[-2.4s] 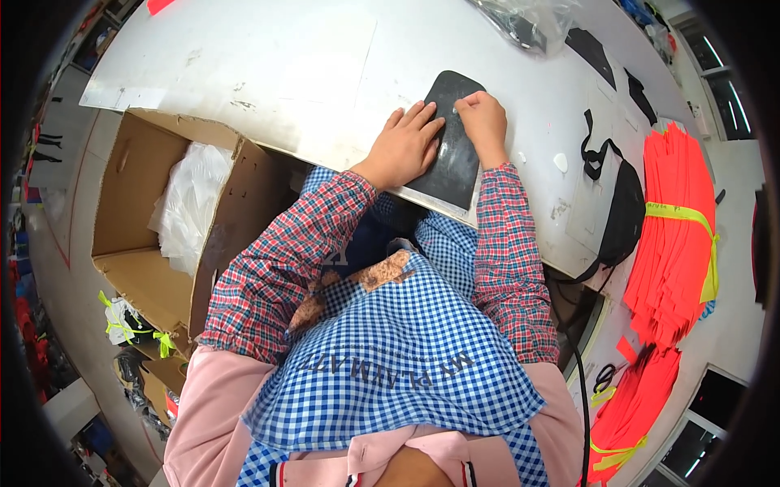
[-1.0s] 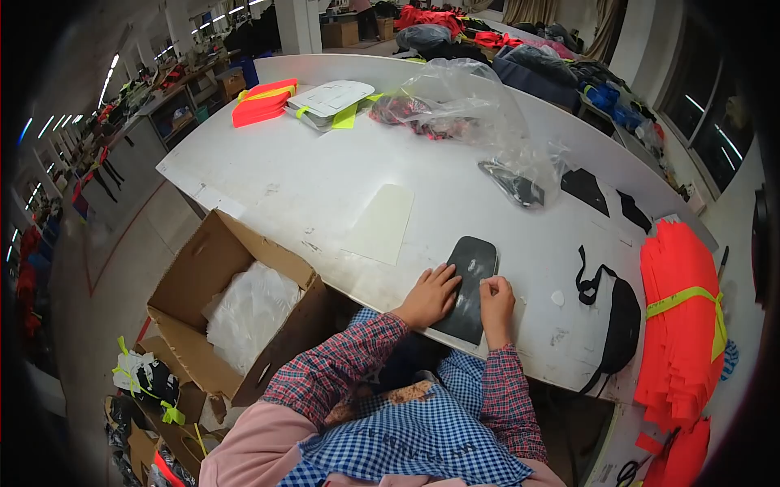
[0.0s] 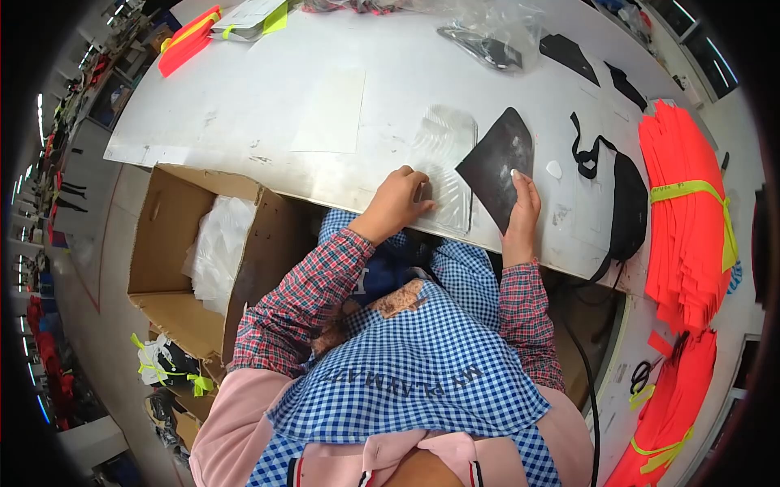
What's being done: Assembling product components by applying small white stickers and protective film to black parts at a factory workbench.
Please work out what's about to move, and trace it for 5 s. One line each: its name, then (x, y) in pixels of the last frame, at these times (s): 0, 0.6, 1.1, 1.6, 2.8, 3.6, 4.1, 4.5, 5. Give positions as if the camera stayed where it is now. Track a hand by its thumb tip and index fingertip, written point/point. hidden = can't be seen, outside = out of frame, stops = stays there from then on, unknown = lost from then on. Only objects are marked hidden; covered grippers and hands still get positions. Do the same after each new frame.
black template with two slots: (500, 164) (479, 183) (469, 188) (474, 183) (472, 178) (474, 171) stops
translucent striped sheet: (441, 168) (441, 168) (437, 170) (441, 172) (232, 253) (230, 256) (230, 256) (230, 256) (239, 252)
small white chalk piece: (513, 173) (498, 183) (482, 193) (485, 194) (485, 194) hidden hidden hidden hidden
left hand: (427, 199)/(425, 182) (424, 184)/(424, 182) (424, 185)/(425, 183) (436, 220)/(436, 204) (246, 273)/(243, 272) (191, 221)/(192, 215) (206, 235)/(206, 231) (222, 251)/(221, 252) (249, 270)/(237, 279)
right hand: (516, 173)/(510, 173) (496, 203)/(490, 205) (490, 198)/(477, 193) (483, 207)/(480, 193) (487, 193)/(477, 190) (492, 192)/(482, 192) stops

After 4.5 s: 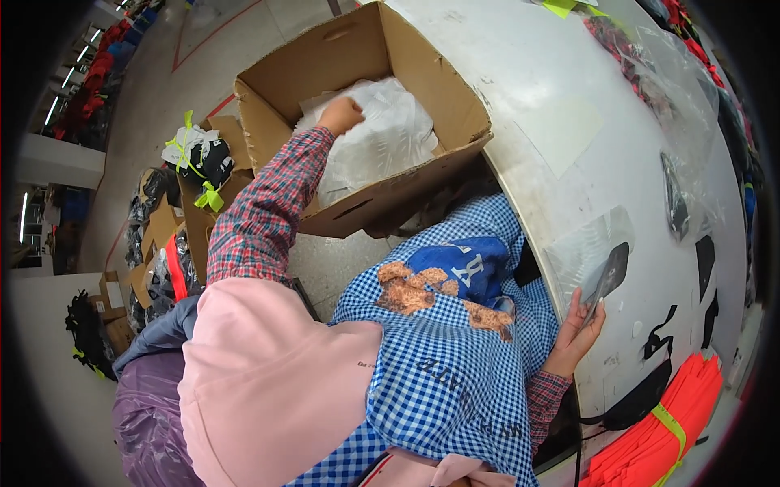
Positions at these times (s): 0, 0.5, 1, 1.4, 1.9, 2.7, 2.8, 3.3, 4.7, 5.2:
translucent striped sheet: (380, 138) (379, 136) (383, 128) (374, 126) (386, 60) (419, 65) (421, 66) (422, 72) (539, 38) (609, 127)
left hand: (361, 120)/(357, 119) (360, 154)/(340, 150) (354, 140)/(345, 136) (348, 96)/(342, 94) (352, 42)/(364, 34) (393, 55)/(402, 18) (394, 55)/(402, 19) (400, 62)/(409, 26) (494, 11)/outside (558, 96)/(570, 76)

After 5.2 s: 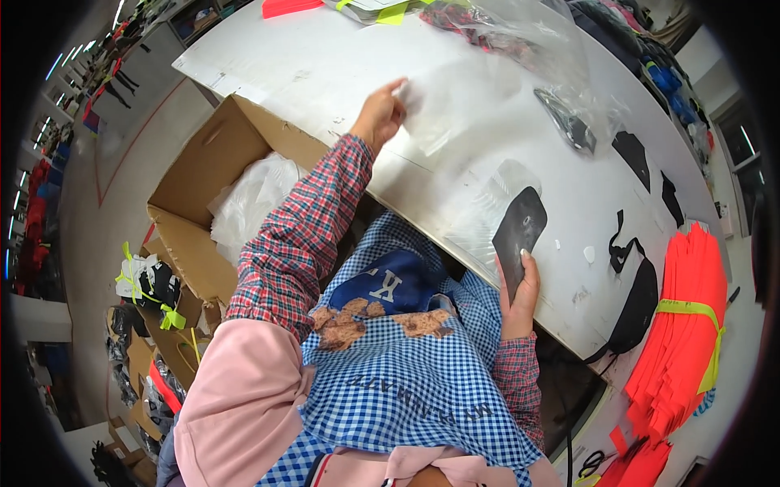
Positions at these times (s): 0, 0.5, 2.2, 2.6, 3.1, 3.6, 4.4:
translucent striped sheet: (448, 100) (425, 142) (373, 41) (397, 121) (402, 119) (401, 76) (332, 101)
white paper pattern piece: (436, 123) (436, 123) (436, 123) (436, 123) (436, 123) (413, 116) (343, 144)
left hand: (402, 100)/(408, 76) (399, 142)/(387, 122) (340, 54)/(342, 49) (360, 108)/(361, 109) (372, 134)/(359, 124) (385, 106)/(378, 107) (331, 128)/(335, 128)

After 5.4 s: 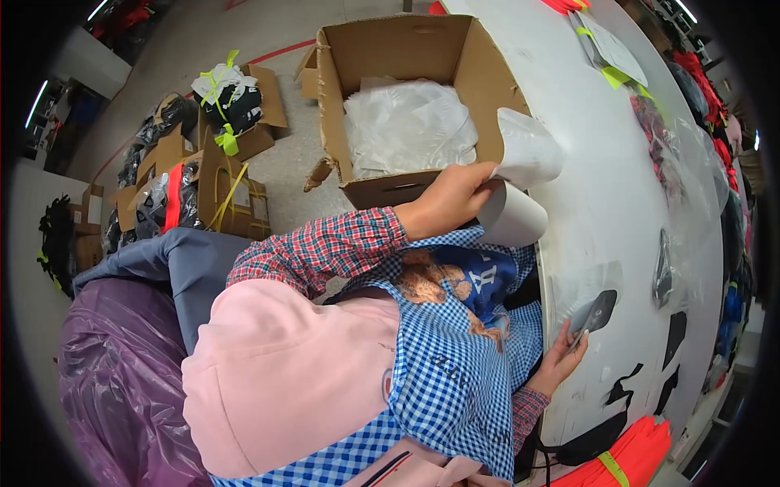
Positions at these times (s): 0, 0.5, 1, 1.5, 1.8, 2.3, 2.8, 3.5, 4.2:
black template with two slots: (592, 317) (594, 315) (592, 316) (587, 318) (583, 316) stops
translucent striped sheet: (526, 149) (325, 49) (461, 106) (556, 173) (660, 151) (592, 158) (577, 181) (572, 207) (495, 249)
white paper pattern piece: (512, 217) (397, 61) (511, 208) (654, 282) (722, 293) (634, 232) (630, 238) stops
left hand: (492, 187)/(502, 174) (336, 43)/(341, 38) (444, 123)/(451, 118) (528, 178)/(542, 167) (647, 138)/(654, 134) (566, 168)/(562, 163) (565, 152)/(555, 151) (524, 190)/(531, 178) (551, 211)/(547, 194)

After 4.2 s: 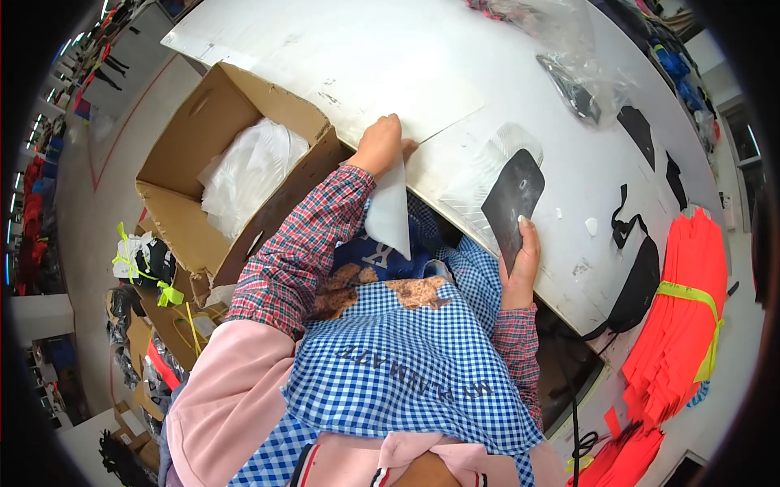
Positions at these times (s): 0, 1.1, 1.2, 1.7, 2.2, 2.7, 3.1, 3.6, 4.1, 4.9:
black template with two slots: (513, 202) (509, 205) (508, 204) (513, 211) (511, 210) (522, 200) (523, 200) (526, 198) (523, 196) (503, 180)
white paper pattern piece: (433, 103) (360, 164) (362, 167) hidden hidden hidden hidden hidden hidden hidden
small white chalk piece: (522, 219) (516, 225) (515, 225) (517, 242) (518, 230) (531, 219) (531, 218) (536, 218) (542, 205) (522, 194)
left hand: (408, 141)/(394, 131) (385, 148)/(392, 146) (388, 146)/(394, 145) (418, 136)/(421, 135) (395, 156)/(397, 153) (288, 215)/(305, 206) (127, 416)/(138, 440) (119, 420)/(145, 443) (397, 168)/(410, 158) (457, 211)/(471, 186)
right hand: (525, 220)/(518, 215) (522, 225)/(515, 224) (521, 227)/(514, 226) (519, 241)/(514, 244) (520, 232)/(513, 233) (532, 222)/(525, 214) (534, 219)/(527, 212) (538, 219)/(530, 213) (546, 208)/(540, 203) (523, 195)/(524, 198)

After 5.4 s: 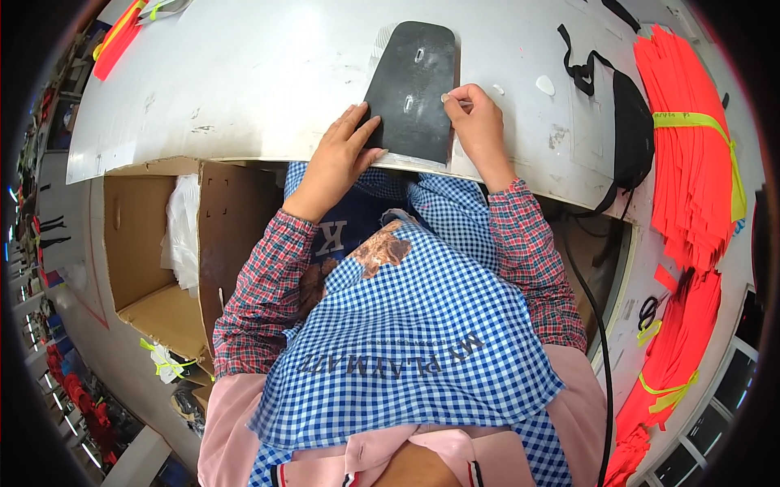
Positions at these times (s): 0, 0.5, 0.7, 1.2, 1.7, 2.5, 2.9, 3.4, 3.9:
small white chalk piece: (445, 97) (444, 94) (445, 97) (445, 97) (446, 95) (443, 95) (418, 98) stops
left hand: (378, 152)/(378, 118) (380, 154)/(378, 125) (380, 155)/(377, 125) (395, 123)/(382, 86) (401, 111)/(392, 79) (398, 109)/(391, 80) (391, 105)/(391, 79) unknown
right hand: (446, 98)/(451, 101) (445, 95)/(449, 95) (446, 99)/(451, 100) (447, 99)/(452, 98) (445, 99)/(450, 95) (445, 96)/(448, 95) (422, 97)/(425, 100) (411, 99)/(418, 101) (413, 100)/(421, 104)

